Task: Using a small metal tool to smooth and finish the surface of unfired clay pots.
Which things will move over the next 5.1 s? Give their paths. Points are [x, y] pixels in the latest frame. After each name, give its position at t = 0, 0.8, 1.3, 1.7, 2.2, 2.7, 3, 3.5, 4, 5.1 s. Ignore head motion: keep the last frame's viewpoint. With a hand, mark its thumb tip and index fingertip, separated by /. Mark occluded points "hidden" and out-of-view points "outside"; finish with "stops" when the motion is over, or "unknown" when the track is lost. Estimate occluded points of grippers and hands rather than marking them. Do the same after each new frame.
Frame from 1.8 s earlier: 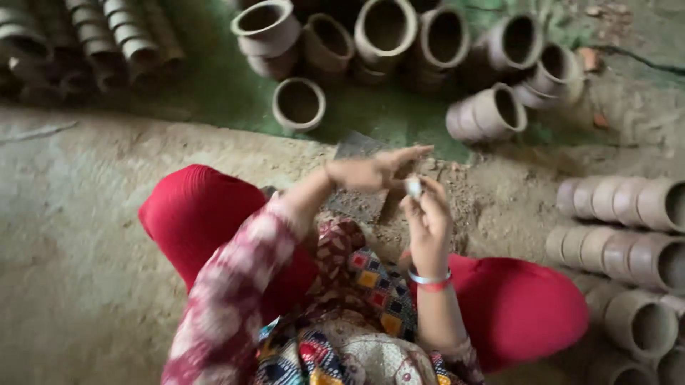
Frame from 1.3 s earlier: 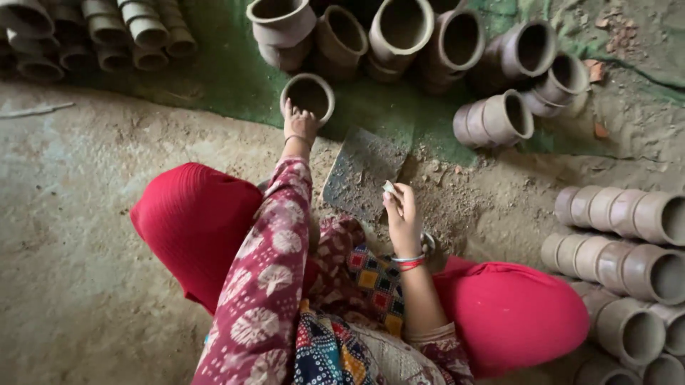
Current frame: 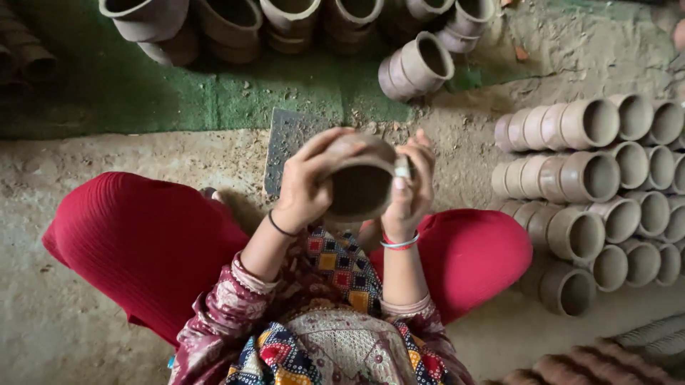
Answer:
unfired clay pot: [359, 180] [357, 173] [359, 179] [338, 201] [348, 144] [351, 188] [333, 199] [348, 137] [361, 143] [325, 218]
small metal ring tool: [402, 169] [414, 169] [404, 175] [364, 190] [407, 153] [374, 170] [365, 173] [410, 164] [422, 146] [360, 176]
left hand: [322, 172]/[358, 142] [332, 167]/[318, 108] [321, 174]/[357, 130] [328, 193]/[360, 144] [326, 174]/[303, 111] [319, 178]/[352, 129] [331, 174]/[321, 102] [329, 173]/[301, 115] [347, 179]/[303, 129] [314, 184]/[337, 143]
right hand: [402, 179]/[401, 149] [389, 173]/[411, 147] [393, 177]/[398, 153] [366, 183]/[357, 170] [404, 161]/[409, 136] [362, 177]/[361, 149] [353, 186]/[354, 157] [401, 176]/[419, 141] [421, 163]/[429, 126] [360, 176]/[350, 162]

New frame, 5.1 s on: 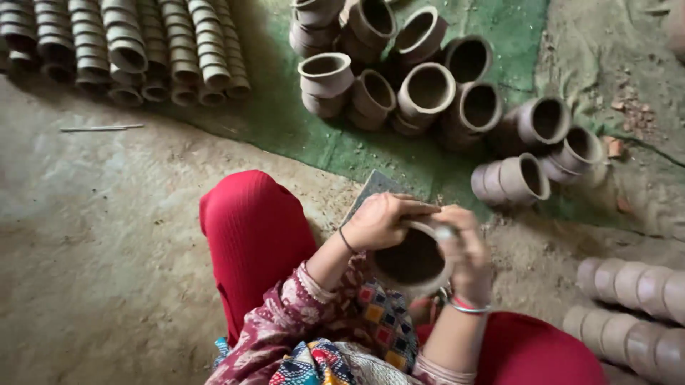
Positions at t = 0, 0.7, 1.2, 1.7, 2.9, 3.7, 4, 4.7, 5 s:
unfired clay pot: [412, 255] [454, 215] [441, 212] [433, 204] [428, 192] [430, 200] [432, 204] [441, 224] [474, 241]
small metal ring tool: [445, 234] [505, 215] [457, 228] [456, 227] [436, 237] [441, 230] [445, 245] [522, 261] [555, 268]
left hand: [397, 227]/[431, 201] [434, 202]/[434, 211] [442, 215]/[443, 205] [440, 214]/[438, 210] [399, 177]/[407, 194] [424, 210]/[423, 209] [403, 184]/[394, 204] [402, 187]/[406, 203] [451, 242]/[453, 235]
right hand: [448, 234]/[439, 219] [500, 223]/[506, 199] [435, 233]/[466, 205] [436, 222]/[471, 206] [416, 237]/[448, 217] [421, 227]/[457, 209] [421, 247]/[457, 221] [479, 238]/[466, 215] [543, 272]/[566, 248]

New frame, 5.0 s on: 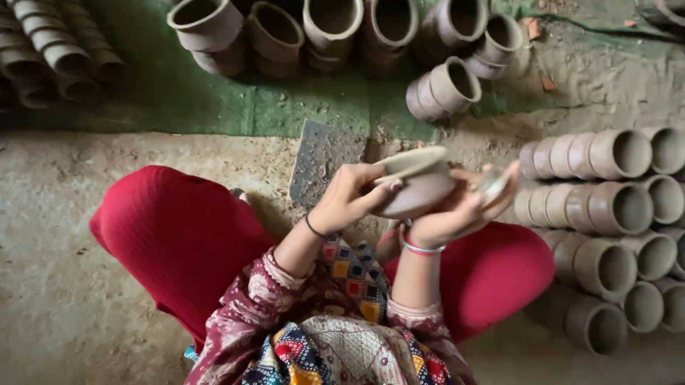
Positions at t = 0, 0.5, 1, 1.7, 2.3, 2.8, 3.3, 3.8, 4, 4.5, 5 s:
unfired clay pot: [412, 183] [386, 159] [371, 157] [368, 168] [365, 170] [356, 168] [352, 155] [342, 139] [335, 138] [352, 144] [348, 146]
small metal ring tool: [493, 187] [392, 188] [382, 186] [384, 202] [382, 201] [372, 180] [421, 173] [346, 183] [337, 197] [386, 159] [389, 168]
left hand: [391, 191]/[392, 182] [367, 176]/[372, 166] [365, 171]/[369, 163] [332, 145]/[344, 161] [335, 141]/[353, 163] [345, 154]/[353, 160] [297, 122]/[324, 127] [282, 126]/[308, 135] [272, 120]/[298, 124] [295, 128]/[321, 134] [287, 121]/[307, 111]
right hand: [482, 196]/[501, 163] [373, 188]/[401, 157] [361, 183]/[390, 160] [361, 210]/[378, 177] [362, 204]/[399, 188] [370, 190]/[389, 155] [403, 188]/[428, 152] [324, 201]/[366, 164] [319, 213]/[352, 182] [362, 180]/[404, 136] [364, 183]/[401, 152]

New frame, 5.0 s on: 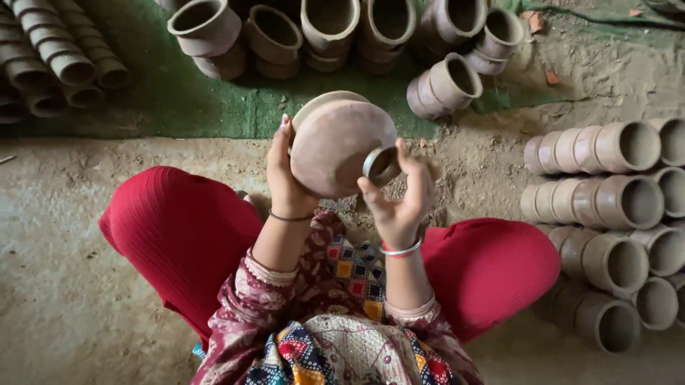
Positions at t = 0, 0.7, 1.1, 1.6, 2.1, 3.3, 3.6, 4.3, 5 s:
unfired clay pot: [342, 144] [335, 132] [335, 129] [340, 130] [361, 156] [319, 122] [369, 151] [386, 193] [377, 201]
small metal ring tool: [382, 164] [341, 179] [355, 169] [375, 168] [416, 148] [360, 194] [434, 152] [450, 200] [433, 170]
left hand: [280, 121]/[301, 111] [280, 133]/[313, 117] [275, 132]/[307, 115] [280, 135]/[310, 115] [308, 137]/[327, 140] [288, 130]/[324, 112] [313, 138]/[345, 126] [378, 208]/[366, 197] [329, 164]/[322, 182]
right hand: [357, 180]/[394, 147] [318, 197]/[362, 161] [330, 182]/[376, 149] [352, 185]/[396, 148] [397, 161]/[430, 124] [360, 210]/[372, 169] [455, 166]/[431, 138] [472, 226]/[447, 170] [436, 176]/[438, 165]

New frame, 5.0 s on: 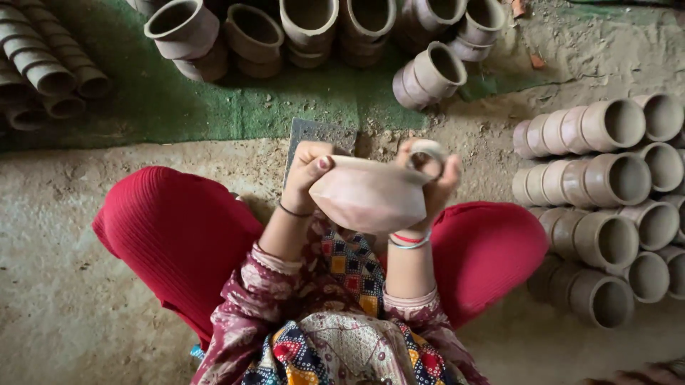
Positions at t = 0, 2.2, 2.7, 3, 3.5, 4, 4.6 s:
unfired clay pot: [369, 194] [475, 216] [475, 141] [478, 136] [504, 133] stops
small metal ring tool: [426, 159] [320, 140] [325, 164] [327, 176] [330, 193] [342, 172] [431, 41]
unfired clay pot: [440, 68] [440, 68] [440, 68] [440, 68] [440, 68] [440, 68] [413, 66]
left hand: [319, 159]/[314, 177] [326, 184]/[310, 174] unknown
right hand: [429, 165]/[430, 154] [450, 223]/[456, 221] [450, 157]/[456, 150] [455, 153]/[461, 146] [381, 156]/[369, 129] [362, 160]/[354, 160] [416, 47]/[422, 52]

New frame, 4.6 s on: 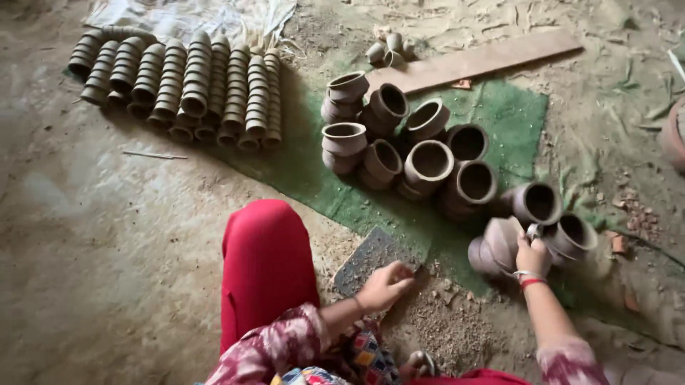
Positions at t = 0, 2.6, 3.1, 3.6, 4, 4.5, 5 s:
small metal ring tool: [534, 232] hidden hidden hidden [541, 302] [534, 291] [502, 276]
unfired clay pot: [510, 244] [472, 298] [456, 298] [447, 273] [456, 273] [450, 274] [455, 256]
left hand: [411, 276]/[411, 265] [437, 265]/[445, 272] [440, 255]/[448, 268] [437, 246]/[450, 247] [430, 270]/[447, 238] [420, 262]/[451, 238] [422, 260]/[440, 224]

